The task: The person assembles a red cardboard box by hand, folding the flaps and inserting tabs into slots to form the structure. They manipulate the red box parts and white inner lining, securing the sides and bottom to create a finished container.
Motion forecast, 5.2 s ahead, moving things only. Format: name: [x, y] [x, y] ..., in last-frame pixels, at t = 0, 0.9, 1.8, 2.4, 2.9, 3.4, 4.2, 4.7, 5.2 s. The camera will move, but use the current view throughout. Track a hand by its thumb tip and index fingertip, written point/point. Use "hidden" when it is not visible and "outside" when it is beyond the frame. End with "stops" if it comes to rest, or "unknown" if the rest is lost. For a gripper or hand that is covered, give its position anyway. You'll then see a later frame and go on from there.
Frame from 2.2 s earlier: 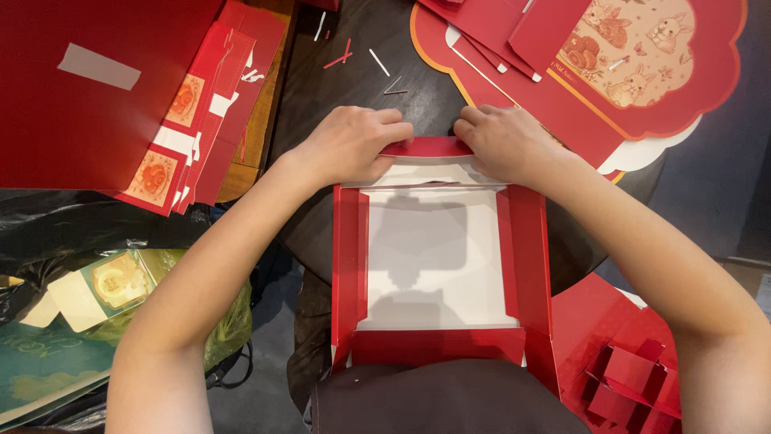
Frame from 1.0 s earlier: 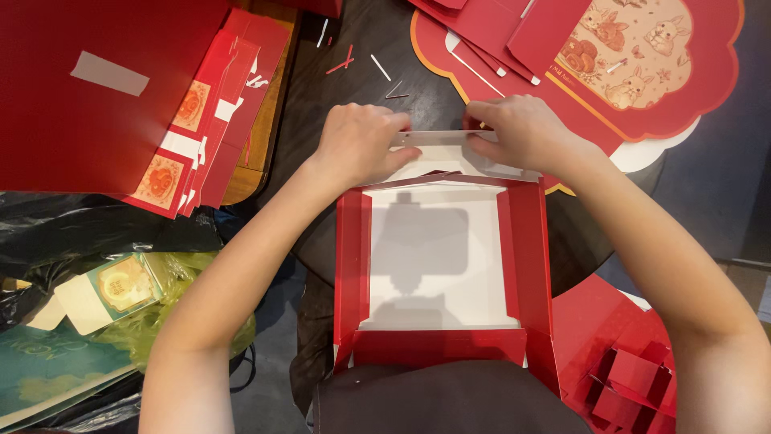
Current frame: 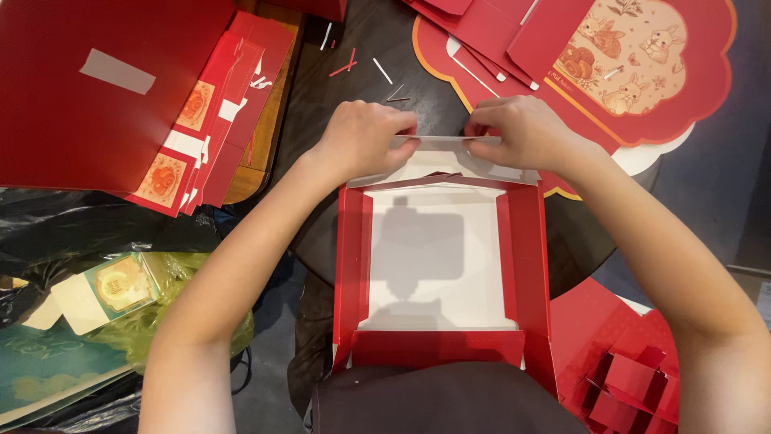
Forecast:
left hand: [411, 145]/[402, 137] [399, 137]/[395, 139] [318, 131]/[337, 102] [372, 166]/[382, 142] [348, 169]/[386, 156] [379, 189]/[388, 162] [385, 237]/[396, 190] [391, 189]/[379, 185] [399, 193]/[423, 179]
right hand: [474, 148]/[476, 139] [476, 140]/[476, 134] [594, 136]/[578, 93] [537, 173]/[535, 156] [550, 175]/[537, 160] [526, 194]/[523, 162] [505, 240]/[512, 185] [504, 196]/[515, 191] [476, 207]/[456, 163]

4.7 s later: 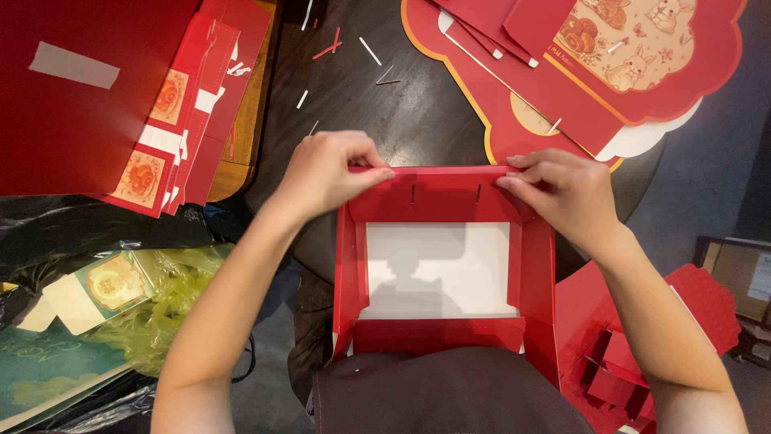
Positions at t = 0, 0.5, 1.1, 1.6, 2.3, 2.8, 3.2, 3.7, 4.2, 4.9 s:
red cardboard box with white lining: [443, 260] [444, 262] [445, 259] [443, 258] [441, 257] [445, 255] [447, 253] [444, 251] [442, 243] [455, 130]
left hand: [387, 178]/[375, 174] [396, 182]/[421, 166] [426, 185]/[425, 156] [416, 193]/[413, 161] [414, 195]/[430, 163] [404, 180]/[421, 158] [401, 175]/[414, 157] [364, 168]/[385, 152] [403, 159]/[396, 123] [303, 270]/[292, 214]
right hand: [507, 183]/[518, 177] [477, 195]/[456, 149] [479, 198]/[459, 146] [476, 198]/[463, 159] [486, 188]/[462, 158] [500, 188]/[464, 154] [505, 184]/[473, 152] [514, 180]/[490, 151] [487, 174]/[477, 125] [587, 105]/[594, 99]

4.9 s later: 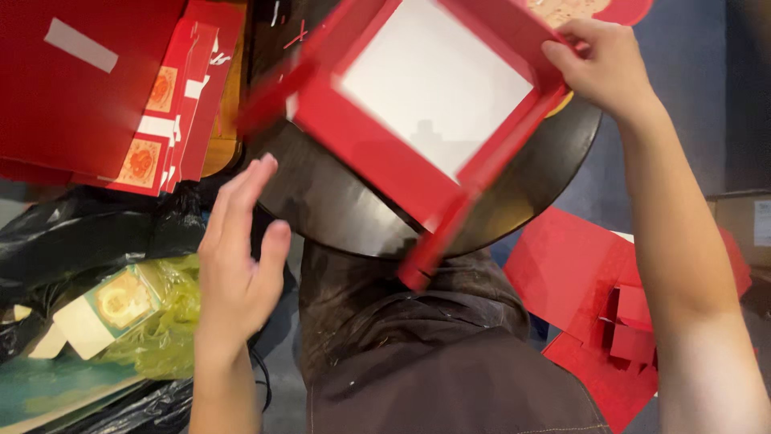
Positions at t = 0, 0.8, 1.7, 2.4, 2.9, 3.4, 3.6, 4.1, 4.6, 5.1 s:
red cardboard box with white lining: [428, 90] [437, 162] [440, 168] [443, 168] [442, 169] [442, 169] [442, 169] [438, 169] stops
left hand: [292, 223]/[274, 168] [419, 265]/[428, 250] [388, 257]/[385, 214] [374, 244]/[348, 185] [348, 228]/[338, 221] [352, 240]/[344, 203] [355, 238]/[348, 200] [358, 245]/[363, 217] [451, 274]/[451, 235] [440, 279]/[443, 260]
right hand: [552, 54]/[557, 48] [475, 298]/[480, 238] [479, 267]/[471, 247] [485, 280]/[470, 246] [486, 282]/[467, 247] [482, 279]/[465, 245] [482, 287]/[465, 245] [484, 282]/[465, 243] [485, 276]/[459, 246] [490, 274]/[466, 254]

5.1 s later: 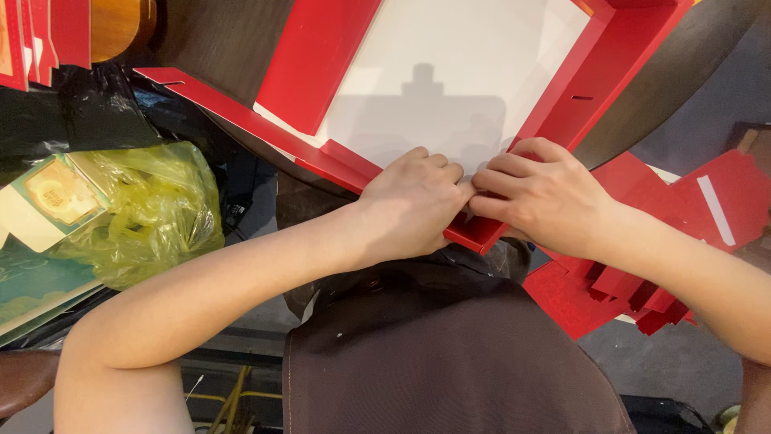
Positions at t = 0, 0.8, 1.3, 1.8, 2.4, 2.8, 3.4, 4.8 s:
red cardboard box with white lining: [455, 84] [451, 87] [406, 96] [396, 106] [396, 102] [395, 100] [384, 101] [411, 100]
left hand: [440, 228]/[448, 206] [445, 249]/[432, 222] [399, 228]/[402, 208] [447, 235]/[445, 232] [444, 230]/[445, 226] [444, 227]/[443, 226] [444, 227]/[442, 227] [448, 230]/[460, 211]
right hand: [502, 227]/[478, 202] [585, 133]/[568, 106] [506, 215]/[506, 196] [527, 230]/[492, 139] [547, 83]/[498, 53] [530, 66]/[514, 52] [531, 78]/[494, 51] [506, 220]/[468, 191]

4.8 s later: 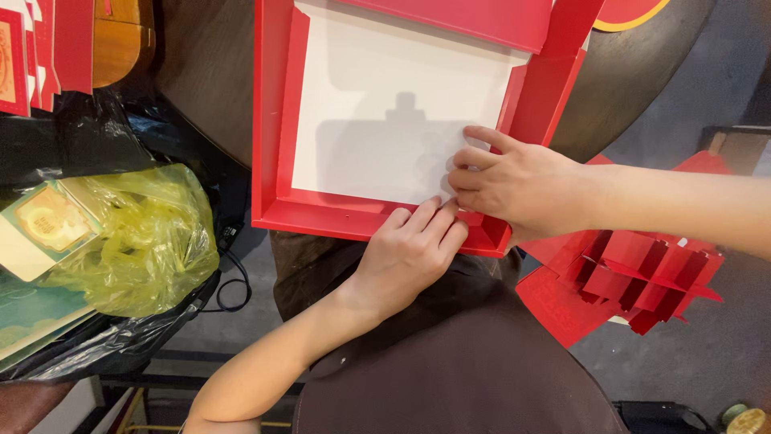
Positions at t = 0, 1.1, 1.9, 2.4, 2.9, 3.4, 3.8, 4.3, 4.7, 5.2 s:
red cardboard box with white lining: [404, 115] [408, 117] [426, 117] [439, 180] [429, 167] [427, 163] [422, 182] [422, 199] [418, 201] [416, 208]
left hand: [442, 239]/[454, 221] [443, 249]/[449, 236] [315, 21]/outside [379, 107]/[413, 6] [385, 20]/outside [387, 23]/outside [387, 22]/[401, 18] [371, 89]/[386, 71] [368, 86]/[373, 86] [385, 128]/[387, 72]
right hand: [498, 228]/[460, 200] [513, 235]/[488, 218] [565, 96]/[603, 18] [512, 125]/[550, 1] [503, 42]/outside [493, 42]/outside [515, 60]/[504, 41] [502, 94]/[493, 68] [494, 103]/[489, 69] [480, 133]/[483, 76]

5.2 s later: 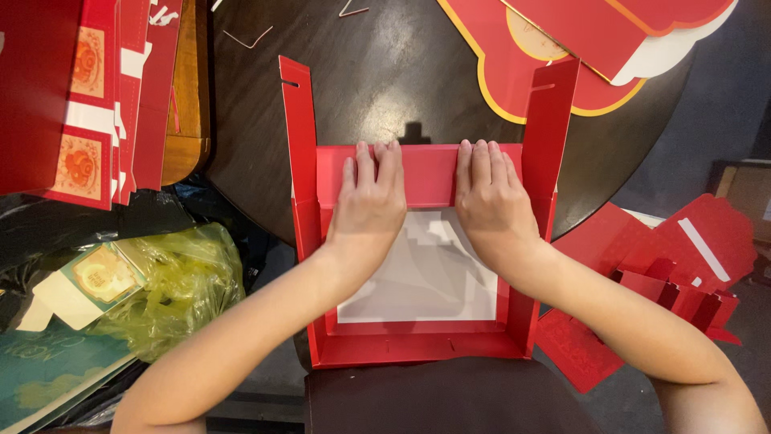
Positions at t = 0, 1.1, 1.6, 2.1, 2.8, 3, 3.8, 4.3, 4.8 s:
red cardboard box with white lining: [419, 256] [421, 238] [422, 213] [421, 215] [420, 233] [420, 233] [422, 234] [426, 231] [432, 235]
left hand: [388, 187]/[387, 143] [341, 144]/[284, 53] [344, 74]/outside [369, 106]/[360, 84] [385, 180]/[381, 180] [383, 180]/[380, 182] [384, 185]/[383, 184] [327, 197]/[301, 135] [326, 214]/[322, 153]
right hand: [472, 187]/[469, 140] [528, 135]/[584, 63] [530, 91]/[612, 12] [498, 109]/[531, 31] [448, 185]/[463, 191] [447, 175]/[467, 189] [433, 189]/[450, 196] [487, 200]/[497, 169] [530, 207]/[552, 164]

